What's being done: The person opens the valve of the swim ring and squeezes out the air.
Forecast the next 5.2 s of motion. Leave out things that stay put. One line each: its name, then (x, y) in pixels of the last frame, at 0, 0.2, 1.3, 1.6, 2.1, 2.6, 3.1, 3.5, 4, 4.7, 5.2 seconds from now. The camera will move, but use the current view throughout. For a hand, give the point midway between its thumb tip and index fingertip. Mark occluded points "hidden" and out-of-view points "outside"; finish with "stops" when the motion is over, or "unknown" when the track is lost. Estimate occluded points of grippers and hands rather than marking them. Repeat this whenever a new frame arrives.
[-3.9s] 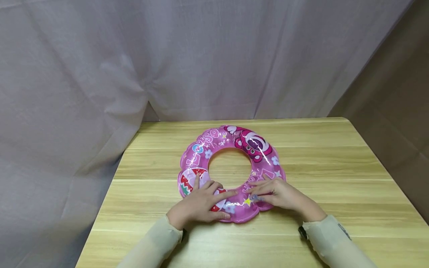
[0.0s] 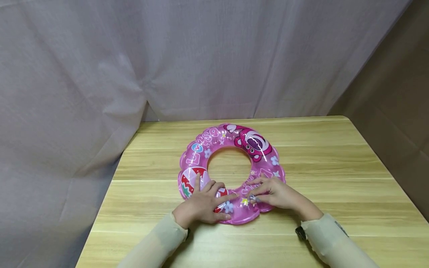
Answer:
left hand: (242, 206) (241, 205) (241, 206) (242, 205) (242, 203) (236, 196) stops

